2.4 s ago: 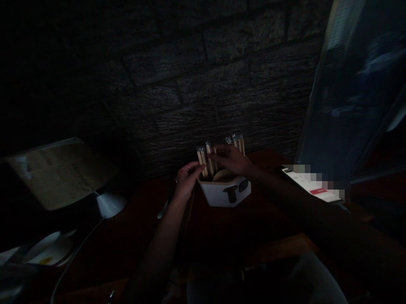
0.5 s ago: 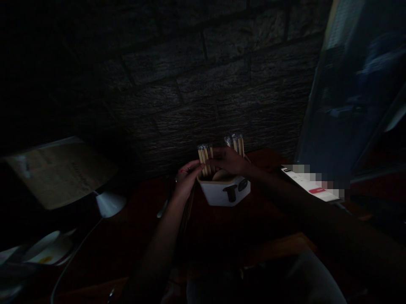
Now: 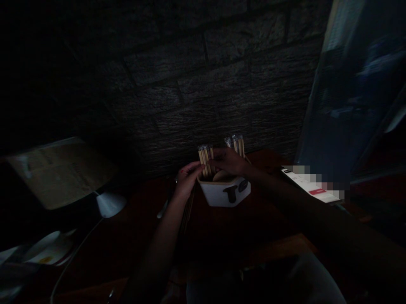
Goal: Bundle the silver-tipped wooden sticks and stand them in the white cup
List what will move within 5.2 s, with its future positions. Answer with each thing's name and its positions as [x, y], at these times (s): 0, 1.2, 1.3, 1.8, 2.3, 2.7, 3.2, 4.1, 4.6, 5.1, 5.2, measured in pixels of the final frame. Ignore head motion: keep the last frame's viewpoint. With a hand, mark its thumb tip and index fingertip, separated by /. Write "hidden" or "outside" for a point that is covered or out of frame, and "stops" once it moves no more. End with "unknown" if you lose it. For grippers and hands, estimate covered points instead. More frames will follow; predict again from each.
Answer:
left hand: [205, 166]/[204, 162] [205, 165]/[203, 161] [205, 165]/[203, 161] [203, 159]/[201, 152] [205, 152]/[202, 145] [204, 148]/[202, 139] [200, 154]/[200, 145] stops
right hand: [208, 162]/[203, 160] [208, 164]/[203, 160] [207, 164]/[203, 160] [209, 161]/[204, 159] [208, 161]/[206, 160] [207, 161]/[207, 161] [206, 163]/[206, 160] [207, 164]/[207, 161] [206, 163]/[206, 160] [207, 154]/[206, 155] [207, 154]/[207, 153]

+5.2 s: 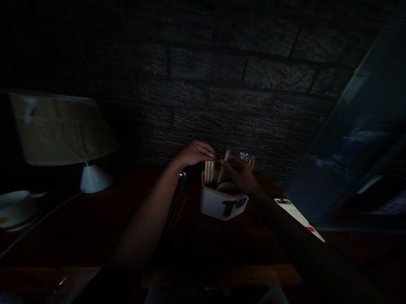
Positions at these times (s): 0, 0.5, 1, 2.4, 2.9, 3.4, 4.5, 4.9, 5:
silver-tipped wooden stick: [223, 165] [226, 164] [233, 163] hidden hidden hidden hidden hidden hidden
right hand: [221, 162]/[219, 161] [226, 158]/[229, 160] [238, 153]/[239, 155] [216, 170]/[214, 166] [215, 171]/[214, 168] [216, 170]/[214, 169] [218, 168]/[216, 167] stops

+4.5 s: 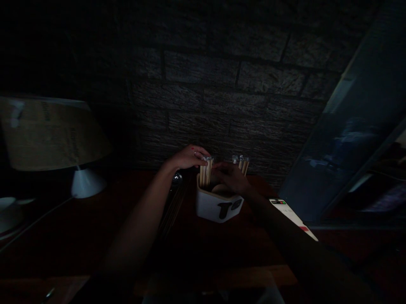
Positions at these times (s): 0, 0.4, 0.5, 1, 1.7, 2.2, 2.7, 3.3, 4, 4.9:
silver-tipped wooden stick: hidden hidden hidden hidden [215, 168] [227, 162] [213, 170] [213, 168] [214, 168] hidden
right hand: [213, 171]/[211, 169] [213, 170]/[212, 168] [213, 170]/[212, 167] [212, 170]/[213, 168] [217, 165]/[216, 162] [231, 157]/[232, 149] [213, 169]/[213, 165] [214, 167]/[213, 164] [215, 165]/[213, 161] [212, 171]/[211, 168]

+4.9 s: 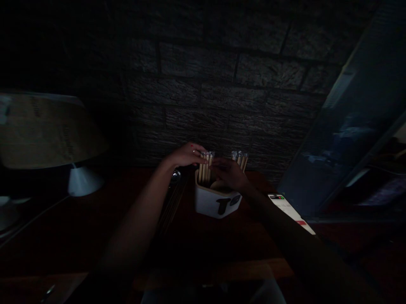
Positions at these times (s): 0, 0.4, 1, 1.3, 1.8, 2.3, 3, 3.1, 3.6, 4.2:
left hand: [208, 163]/[209, 157] [206, 162]/[207, 156] [207, 163]/[207, 160] [207, 164]/[207, 161] [207, 164]/[206, 161] [202, 167]/[203, 162] [206, 166]/[205, 162] [205, 167]/[204, 161] [208, 165]/[206, 162] [208, 165]/[208, 159]

